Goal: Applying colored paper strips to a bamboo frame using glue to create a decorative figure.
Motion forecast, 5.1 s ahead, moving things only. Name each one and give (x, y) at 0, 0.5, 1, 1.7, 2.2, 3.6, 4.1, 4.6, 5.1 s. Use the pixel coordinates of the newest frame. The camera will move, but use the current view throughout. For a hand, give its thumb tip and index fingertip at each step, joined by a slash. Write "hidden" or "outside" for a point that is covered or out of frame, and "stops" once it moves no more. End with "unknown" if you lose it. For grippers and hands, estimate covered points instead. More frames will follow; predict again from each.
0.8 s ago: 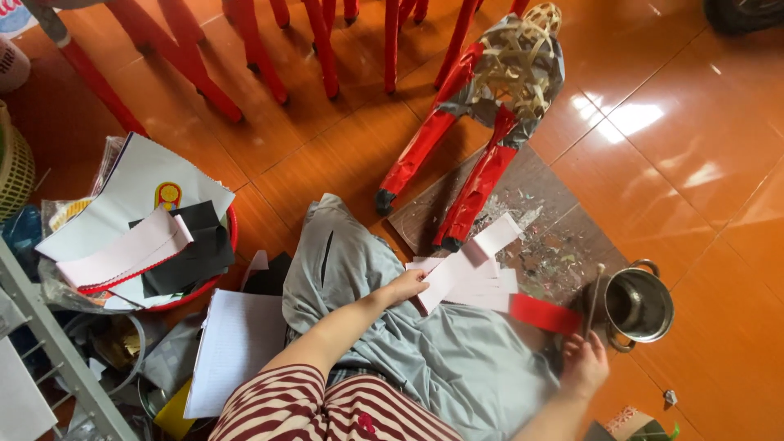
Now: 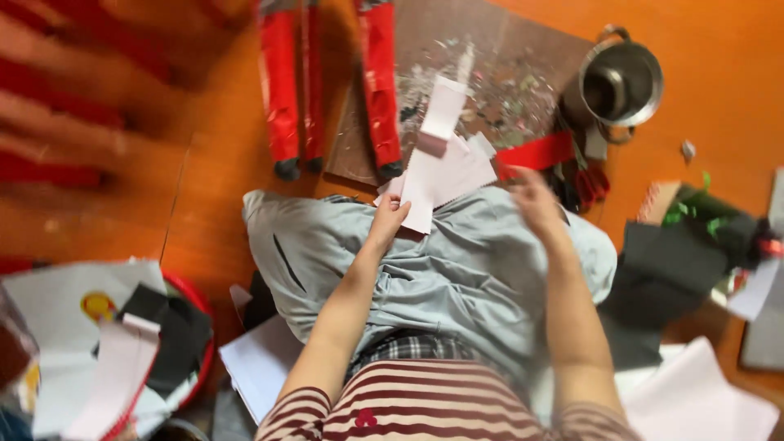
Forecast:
thin glue brush: (506, 119) (472, 115) (444, 217) (463, 249) (471, 175) (578, 133) stops
red paper strip with pale pink back: (429, 154) (444, 161) (441, 155) (434, 161) (432, 152) (432, 185) (406, 245) (489, 264) (479, 306)
woven bamboo animal frame with red legs: (328, 43) (328, 43) (328, 43) (328, 43) (328, 43) (328, 43) (328, 43) (328, 43) (293, 29)
left hand: (410, 205)/(406, 197) (422, 209)/(412, 207) (421, 206)/(429, 205) (415, 199)/(427, 198) (409, 210)/(420, 209) (410, 230)/(428, 224) (391, 248)/(413, 229) (343, 204)/(358, 198) (291, 158)/(264, 124)
right hand: (518, 192)/(513, 169) (483, 154)/(483, 136) (471, 268)/(458, 247) (478, 296)/(476, 280) (487, 222)/(481, 198) (548, 173)/(519, 181) (425, 289)/(426, 274) (501, 284)/(519, 266) (483, 310)/(487, 308)

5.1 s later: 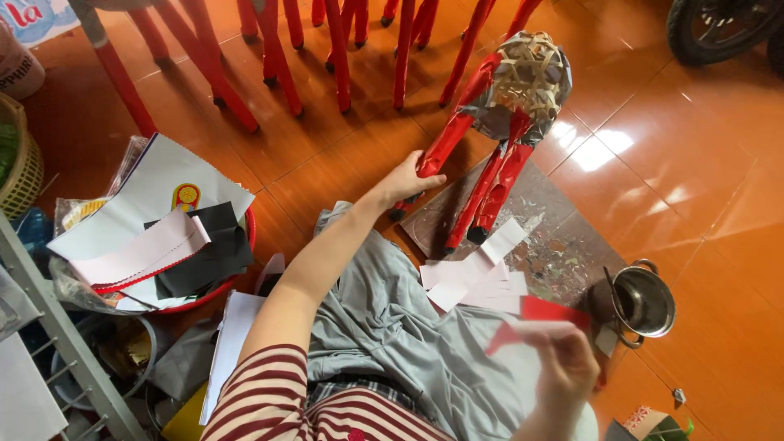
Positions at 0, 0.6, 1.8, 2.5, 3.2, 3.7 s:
red paper strip with pale pink back: (534, 331) (482, 284) (508, 178) (537, 168) (530, 182) (521, 138)
woven bamboo animal frame with red legs: (505, 116) (532, 155) (521, 161) (521, 161) (519, 154) (541, 145)
left hand: (444, 179)/(431, 156) (462, 232)/(451, 203) (442, 139)/(453, 139) (508, 140)/(505, 148) (505, 157)/(503, 157) (524, 152)/(516, 127)
right hand: (537, 334)/(540, 336) (487, 306)/(493, 283) (576, 200)/(575, 192) (580, 174)/(577, 180) (568, 187)/(570, 198) (540, 112)/(537, 122)

